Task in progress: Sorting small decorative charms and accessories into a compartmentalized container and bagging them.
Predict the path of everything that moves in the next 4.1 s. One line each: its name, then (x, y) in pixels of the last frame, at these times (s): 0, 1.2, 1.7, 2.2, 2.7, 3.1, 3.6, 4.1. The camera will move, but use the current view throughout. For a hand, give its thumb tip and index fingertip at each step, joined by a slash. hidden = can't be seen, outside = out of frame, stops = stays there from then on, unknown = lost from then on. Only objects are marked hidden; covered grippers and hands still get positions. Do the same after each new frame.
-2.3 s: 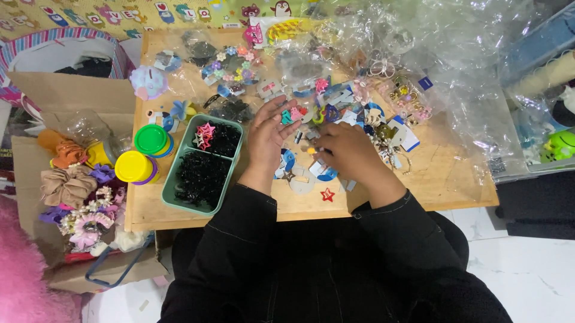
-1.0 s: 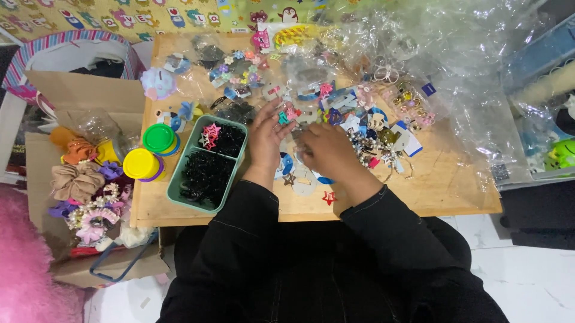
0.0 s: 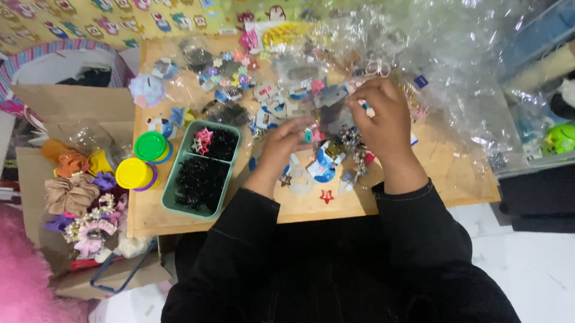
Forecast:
clear bag with teal and pink clips: (314, 130) (306, 126) (320, 134) (323, 137) (321, 136) (320, 141) (327, 145) (319, 133)
left hand: (302, 132)/(309, 117) (293, 127)/(301, 111) (305, 135)/(316, 119) (311, 140)/(323, 121) (310, 139)/(318, 130) (302, 141)/(309, 131) (316, 149)/(321, 121) (303, 134)/(306, 112)
right hand: (354, 100)/(352, 100) (323, 159)/(328, 155) (353, 99)/(355, 99) (351, 95)/(353, 97) (351, 101)/(351, 100) (341, 127)/(342, 128) (341, 116)/(344, 119) (333, 146)/(337, 128)

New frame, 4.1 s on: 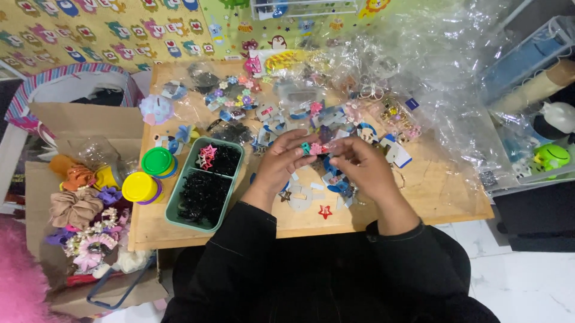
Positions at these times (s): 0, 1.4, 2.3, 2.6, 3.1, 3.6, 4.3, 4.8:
clear bag with teal and pink clips: (316, 149) (287, 133) (290, 135) (290, 134) (292, 135) (296, 139) (322, 157) (322, 157)
small hot pink claw clip: hidden hidden hidden hidden (352, 170) (357, 164) (339, 117) (325, 137)
left hand: (302, 150)/(304, 131) (267, 132)/(270, 119) (272, 133)/(276, 119) (272, 133)/(276, 118) (272, 134)/(276, 119) (279, 134)/(284, 122) (309, 151)/(324, 145) (302, 145)/(321, 141)
right hand: (329, 161)/(334, 145) (336, 180)/(337, 159) (341, 151)/(335, 150) (321, 164)/(319, 164) (359, 163)/(356, 156) (362, 171)/(362, 162) (342, 120)/(345, 112) (331, 131)/(338, 126)

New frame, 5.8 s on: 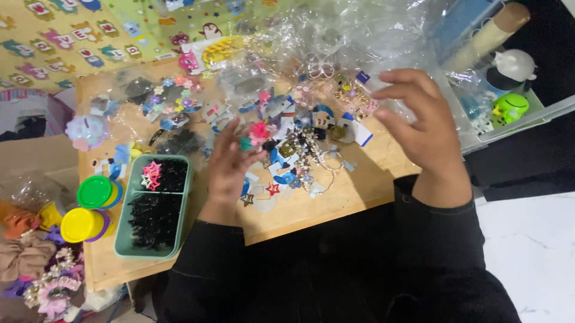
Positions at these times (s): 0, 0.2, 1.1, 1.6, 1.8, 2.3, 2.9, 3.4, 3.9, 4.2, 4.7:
clear bag with teal and pink clips: (256, 136) (252, 133) (223, 128) (230, 129) (228, 130) (228, 132) (226, 132) (228, 134) (248, 134) (259, 138) (271, 147)
small hot pink claw clip: (260, 131) (254, 127) (224, 121) (232, 124) (230, 125) (230, 127) (229, 126) (230, 127) (251, 130) (262, 136) (276, 150)
small black claw clip: hidden hidden hidden hidden hidden hidden hidden hidden (282, 142) (306, 109) (289, 117)
left hand: (234, 142)/(235, 119) (229, 141)/(229, 120) (198, 139)/(197, 118) (201, 138)/(205, 117) (199, 141)/(203, 118) (200, 144)/(205, 119) (199, 142)/(204, 119) (200, 141)/(205, 119) (219, 137)/(227, 118) (231, 137)/(246, 121) (251, 150)/(265, 136)
right hand: (373, 109)/(375, 95) (395, 116)/(395, 107) (314, 125)/(312, 115) (293, 106)/(287, 103) (304, 90)/(298, 88) (271, 126)/(264, 120) (274, 130)/(272, 124) (301, 144)/(297, 139) (281, 147)/(276, 136) (305, 119)/(302, 102) (287, 109)/(274, 107)

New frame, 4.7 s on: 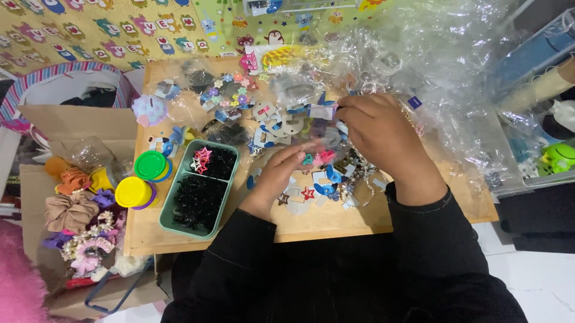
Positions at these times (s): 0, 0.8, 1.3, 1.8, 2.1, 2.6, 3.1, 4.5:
clear bag with teal and pink clips: (322, 153) (321, 156) (309, 143) (317, 146) (315, 151) (315, 156) (314, 159) (316, 148)
small hot pink claw clip: (326, 156) (327, 158) (315, 144) (323, 154) (321, 158) (323, 161) (323, 163) (324, 151)
small black claw clip: (347, 128) (320, 135) (305, 137) (309, 150) hidden hidden hidden hidden
left hand: (304, 152)/(316, 142) (298, 152)/(309, 144) (284, 137)/(295, 118) (302, 145)/(304, 133) (297, 141)/(301, 131) (296, 141)/(298, 129) (288, 141)/(301, 138) (294, 140)/(296, 132)
right hand: (349, 121)/(337, 117) (322, 142)/(326, 132) (324, 140)/(343, 101) (337, 135)/(336, 135) (333, 136)/(331, 135) (327, 139)/(323, 127) (337, 144)/(331, 144) (334, 136)/(332, 136)

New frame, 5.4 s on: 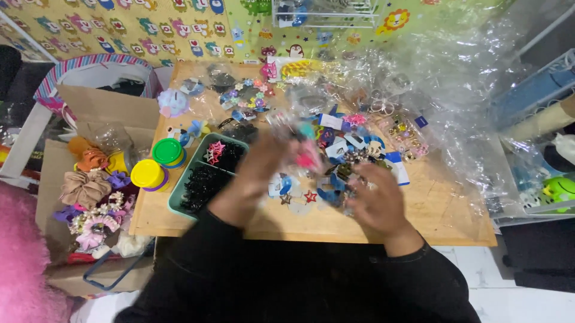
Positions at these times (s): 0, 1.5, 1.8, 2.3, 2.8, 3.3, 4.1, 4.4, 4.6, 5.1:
clear bag with teal and pink clips: (301, 144) (228, 107) stops
empty clear plastic bag: hidden hidden (323, 74) (318, 90) (338, 138) (339, 145) (337, 145) (340, 150) stops
small hot pink claw clip: (305, 161) (223, 109) stops
left hand: (291, 136)/(303, 134) (334, 71)/(309, 58) (328, 67)/(322, 66) (309, 82)/(302, 82) (317, 134)/(311, 135) (305, 130)/(319, 122) (324, 151)/(332, 139) (328, 154)/(334, 142) (332, 156)/(336, 144) (324, 161)/(332, 142)
right hand: (344, 199)/(347, 181) (413, 169)/(414, 162) (409, 168)/(409, 161) (415, 169)/(413, 163) (358, 133)/(359, 129) (353, 153)/(360, 148) (340, 151)/(348, 131) (340, 157)/(342, 153) (341, 158)/(342, 157) (344, 164)/(343, 166)

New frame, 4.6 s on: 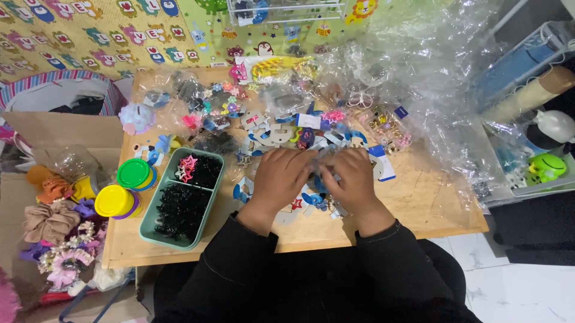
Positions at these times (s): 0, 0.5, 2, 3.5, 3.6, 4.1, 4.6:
empty clear plastic bag: (320, 159) (321, 162) (317, 166) (266, 135) (267, 136) (277, 143) (278, 145)
left hand: (310, 165)/(313, 152) (304, 171)/(310, 150) (308, 179)/(314, 151) (273, 143)/(259, 124) (274, 143)/(259, 124) (282, 146)/(274, 131) (287, 149)/(279, 131)
right hand: (320, 167)/(322, 166) (324, 174)/(322, 176) (304, 188)/(305, 175) (346, 152)/(341, 142) (350, 150)/(345, 142) (357, 149)/(357, 136) (365, 144)/(365, 134)

